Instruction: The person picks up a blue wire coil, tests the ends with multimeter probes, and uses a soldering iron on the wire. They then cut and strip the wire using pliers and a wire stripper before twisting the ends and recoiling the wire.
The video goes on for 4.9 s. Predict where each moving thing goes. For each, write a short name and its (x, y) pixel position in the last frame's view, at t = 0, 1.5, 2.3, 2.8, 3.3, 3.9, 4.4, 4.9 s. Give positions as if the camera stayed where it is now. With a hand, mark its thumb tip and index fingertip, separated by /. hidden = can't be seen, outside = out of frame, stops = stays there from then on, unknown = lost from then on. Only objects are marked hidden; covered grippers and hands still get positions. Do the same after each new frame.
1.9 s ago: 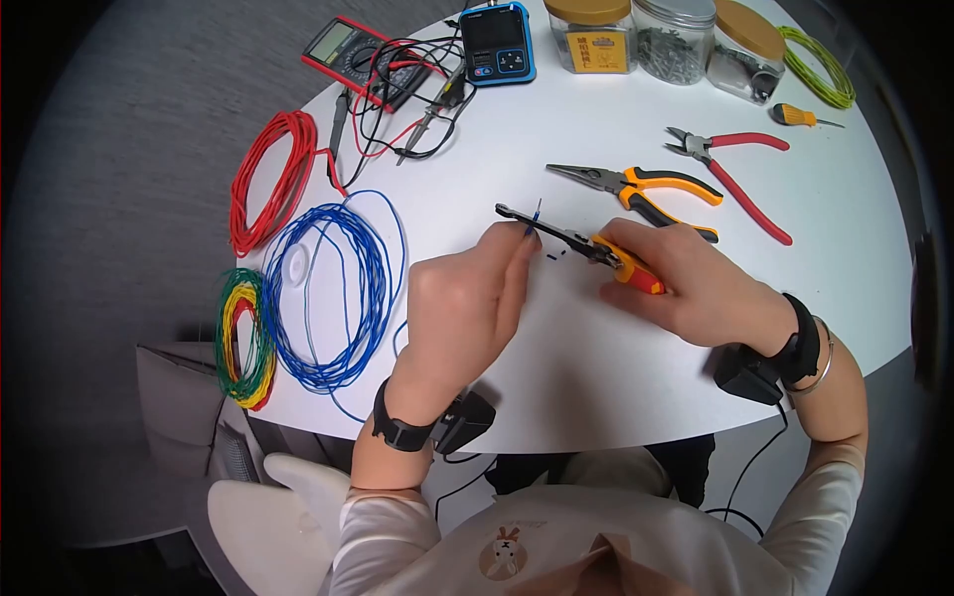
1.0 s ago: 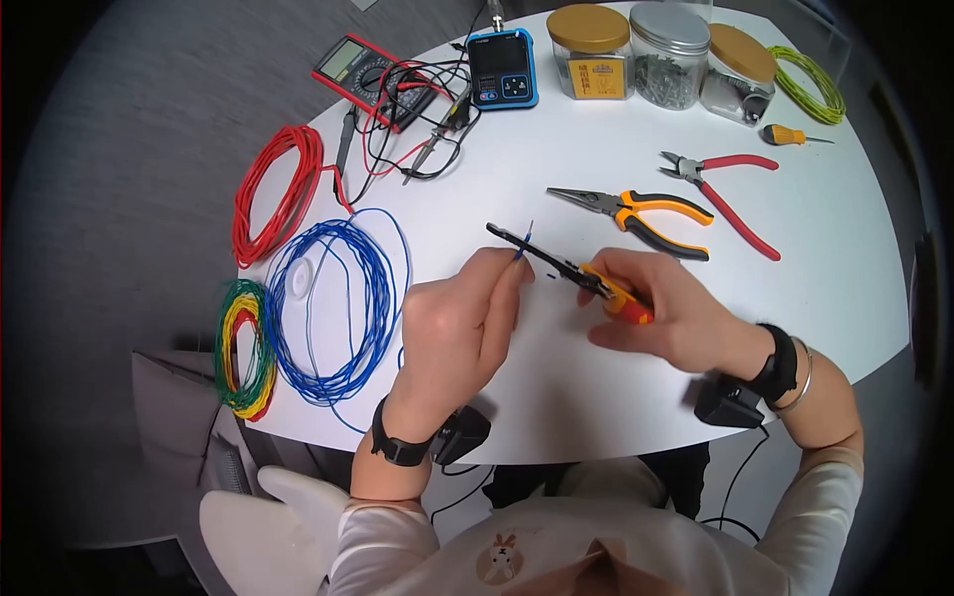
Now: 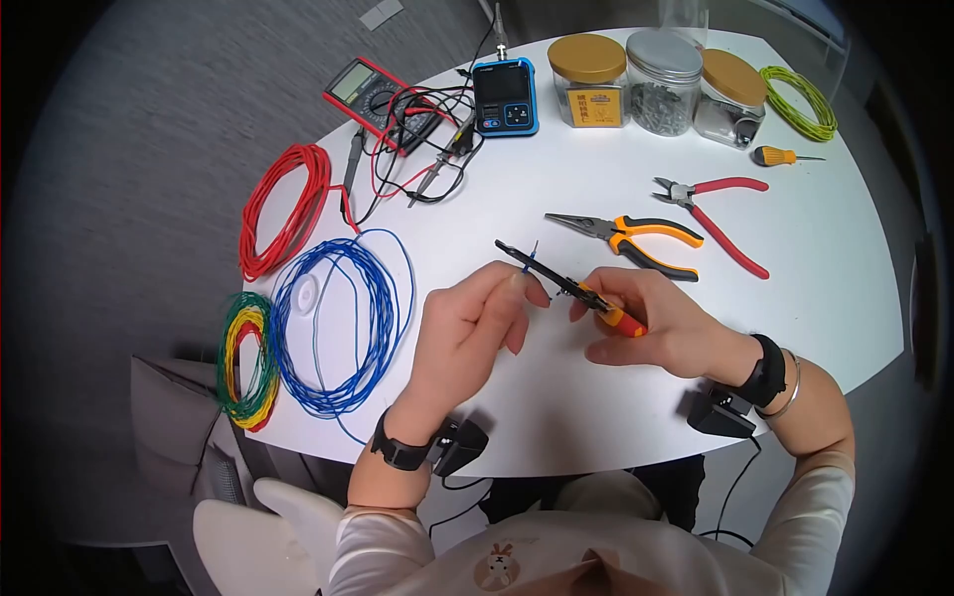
blue wire: (526, 268) hidden (530, 277) (526, 281) (530, 272) (525, 285) (506, 293) (529, 276)
right hand: (587, 362)/(582, 327) (589, 347)/(595, 325) (594, 354)/(587, 332) (597, 352)/(593, 330) (601, 332)/(605, 285) (595, 345)/(599, 300) (595, 365)/(583, 320) (594, 359)/(583, 323)

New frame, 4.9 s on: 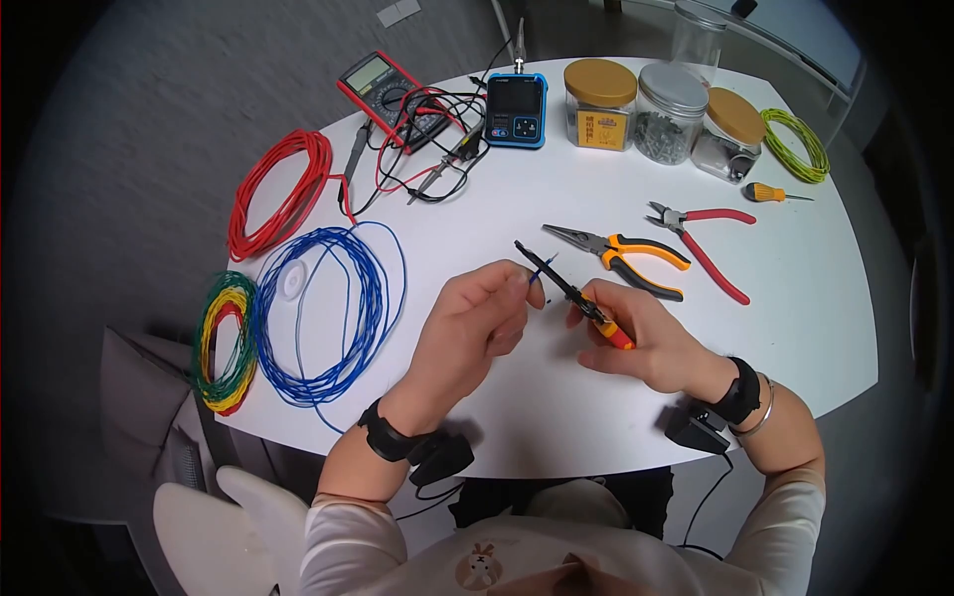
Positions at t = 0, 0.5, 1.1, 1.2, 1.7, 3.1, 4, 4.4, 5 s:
blue wire: (534, 277) (536, 274) (532, 275) (532, 276) (532, 279) (525, 271) (536, 284) (508, 298) (526, 268)
wire stripper with orange-red handles: (587, 307) (587, 309) (589, 312) (586, 312) (587, 312) (588, 305) (626, 300) (627, 298) (633, 288)
left hand: (521, 274)/(540, 301) (525, 282)/(534, 301) (521, 284)/(522, 278) (520, 285)/(523, 288) (520, 282)/(537, 310) (509, 281)/(524, 300) (522, 290)/(539, 296) (542, 307)/(536, 293) (525, 281)/(540, 292)
right hand: (585, 362)/(576, 328) (581, 361)/(580, 331) (587, 363)/(580, 331) (586, 364)/(579, 330) (585, 362)/(580, 329) (587, 359)/(582, 319) (642, 337)/(633, 271) (652, 320)/(639, 255) (653, 319)/(644, 253)

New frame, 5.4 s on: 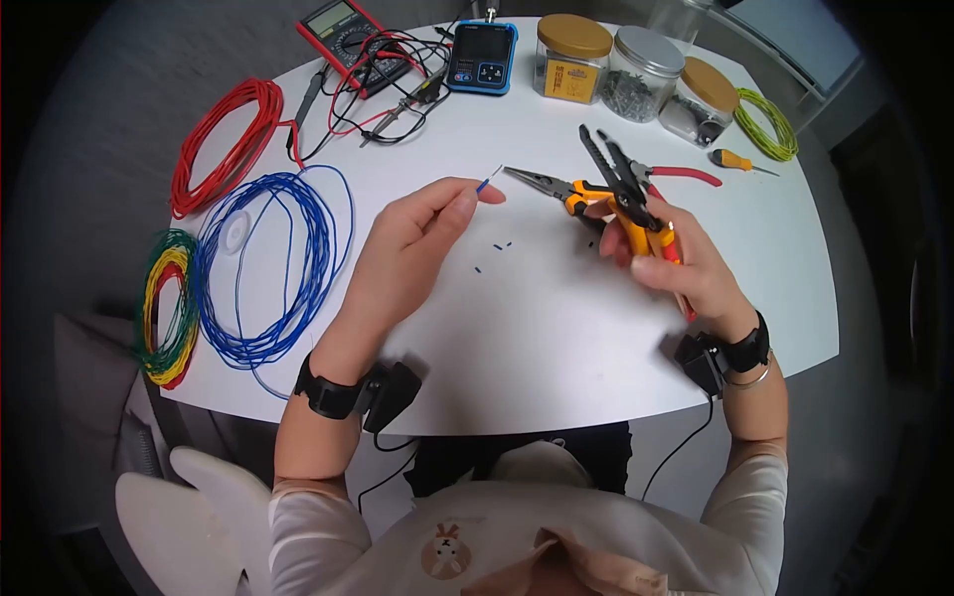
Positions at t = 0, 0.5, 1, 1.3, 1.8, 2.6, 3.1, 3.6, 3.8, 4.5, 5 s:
blue wire: (483, 186) (527, 221) (532, 230) (531, 231) (515, 242) (537, 242) (516, 231) (547, 240) (521, 242) (543, 240) (542, 238)
wire stripper with orange-red handles: (634, 209) (594, 262) (591, 268) (589, 264) (599, 253) (586, 254) (584, 238) (590, 258) stops
left hand: (473, 204)/(487, 219) (506, 238)/(513, 251) (516, 241)/(526, 251) (514, 245)/(523, 251) (501, 255)/(513, 249) (513, 253)/(537, 269) (501, 236)/(521, 261) (523, 253)/(536, 286) (524, 256)/(537, 290) (516, 253)/(533, 271) (515, 247)/(530, 276)
right hand: (628, 270)/(600, 215) (594, 324)/(564, 271) (576, 321)/(579, 280) (574, 315)/(583, 270) (586, 305)/(592, 247) (582, 289)/(582, 225) (575, 282)/(574, 217) (591, 290)/(582, 232) (592, 295)/(585, 239) (589, 290)/(585, 227) (590, 290)/(583, 228)

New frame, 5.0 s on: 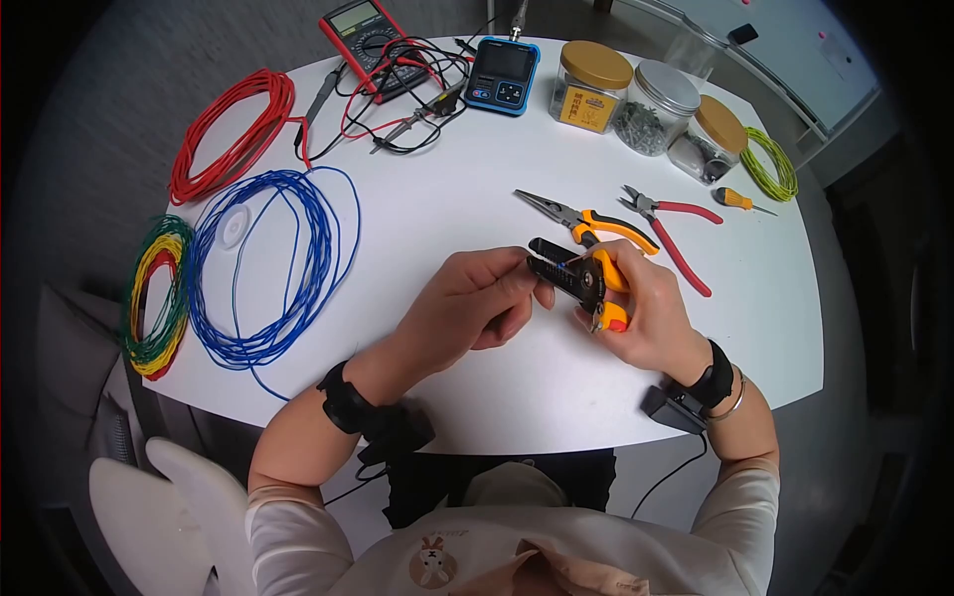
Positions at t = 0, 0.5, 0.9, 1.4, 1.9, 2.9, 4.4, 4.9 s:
blue wire: (556, 267) (557, 266) (557, 267) (545, 270) (560, 278) (521, 232) stops
wire stripper with orange-red handles: (595, 285) (593, 283) (597, 285) (599, 290) (791, 216) (756, 247) (772, 302) (762, 292)
left hand: (529, 273)/(540, 303) (529, 269)/(537, 302) (530, 273)/(537, 305) (531, 280)/(542, 293) (547, 285)/(552, 307) (510, 242)/(530, 230) (515, 246)/(531, 252) (511, 245)/(528, 255)
right hand: (593, 319)/(593, 258) (588, 316)/(592, 264) (588, 318)/(592, 270) (584, 331)/(587, 280) (741, 231)/(731, 189) (744, 272)/(756, 220) (756, 298)/(772, 257) (677, 280)/(682, 199)

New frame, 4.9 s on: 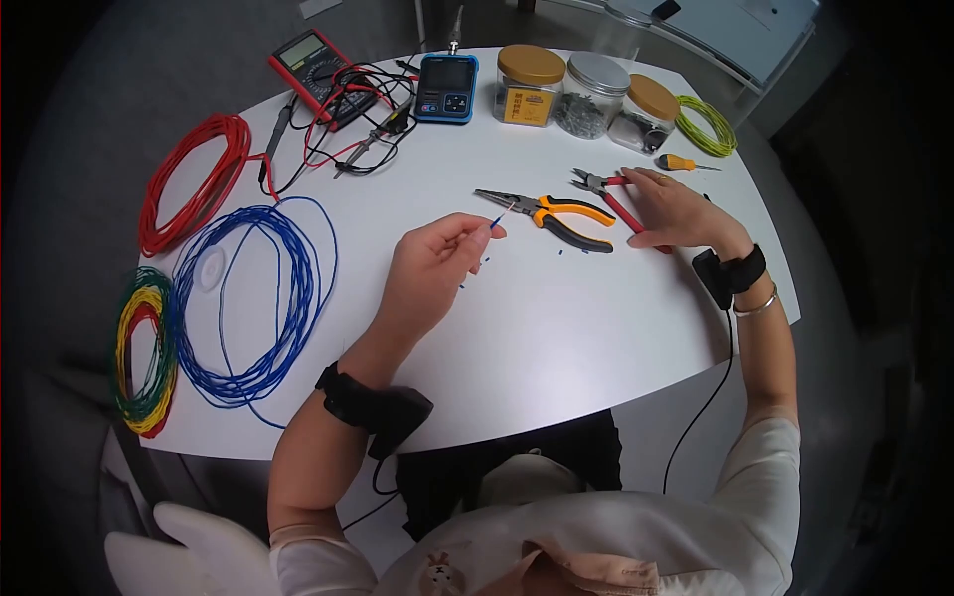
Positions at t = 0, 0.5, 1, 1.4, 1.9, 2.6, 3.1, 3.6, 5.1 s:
blue wire: (495, 223) (498, 224) (468, 199) (488, 212) stops
red-handled diagonal cutters: (611, 191) (630, 179) (535, 215) (544, 225) (538, 233) stops
left hand: (486, 231)/(502, 239) (488, 231)/(502, 234) (457, 209)/(475, 211) (481, 219)/(500, 222) (477, 218)/(499, 226) (479, 220)/(500, 229) (481, 222)/(500, 233) (478, 223)/(496, 245) (477, 220)/(497, 231)
right hand: (638, 244)/(629, 171) (642, 209)/(644, 177) (547, 264)/(527, 245) (555, 272)/(544, 261) (552, 278)/(538, 267) (550, 284)/(557, 273) (547, 287)/(560, 277) (545, 289)/(541, 272) (545, 286)/(544, 269)

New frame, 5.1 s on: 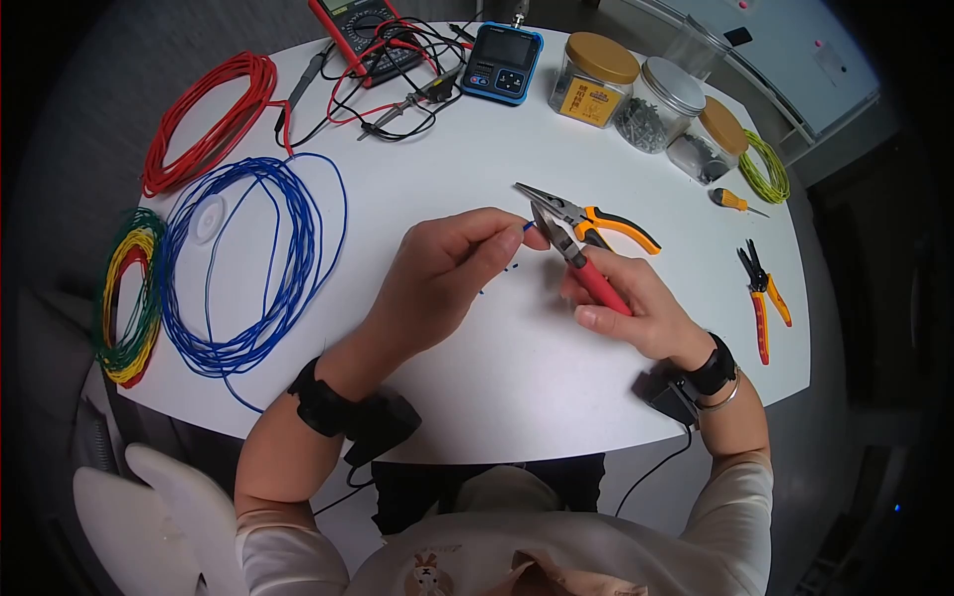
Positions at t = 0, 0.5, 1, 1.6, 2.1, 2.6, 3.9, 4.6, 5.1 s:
right hand: (576, 320)/(577, 296) (575, 321)/(578, 301) (576, 321)/(584, 308) (571, 320)/(587, 311) (577, 322)/(577, 301) (576, 322)/(575, 301) (573, 322)/(581, 306) (574, 313)/(581, 302) (586, 308)/(565, 257)

